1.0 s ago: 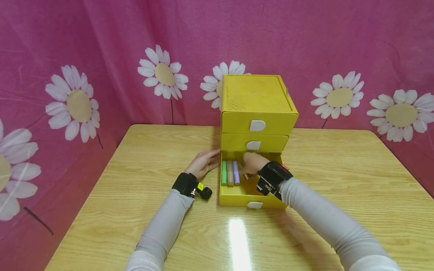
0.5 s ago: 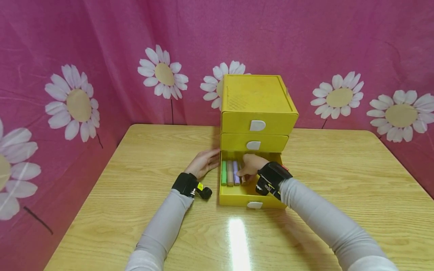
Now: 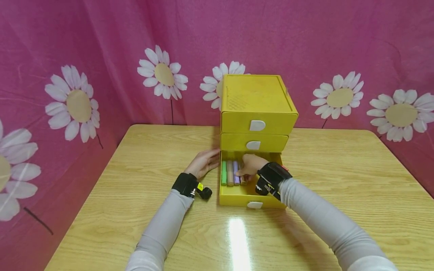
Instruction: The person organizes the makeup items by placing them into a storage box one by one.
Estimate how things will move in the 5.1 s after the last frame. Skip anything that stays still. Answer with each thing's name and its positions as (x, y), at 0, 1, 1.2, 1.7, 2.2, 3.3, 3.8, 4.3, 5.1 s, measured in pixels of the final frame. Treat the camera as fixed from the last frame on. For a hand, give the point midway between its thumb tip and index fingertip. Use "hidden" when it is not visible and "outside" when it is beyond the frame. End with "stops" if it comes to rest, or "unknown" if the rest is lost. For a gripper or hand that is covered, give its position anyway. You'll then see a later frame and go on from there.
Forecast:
yellow drawer with white handle: (252, 199) (252, 199) (252, 199) (252, 199) (253, 200) (253, 191) (252, 179) (250, 167) hidden
right hand: (241, 173) (243, 176) (247, 187) (253, 204) (254, 203) (254, 192) (251, 180) (250, 167) unknown

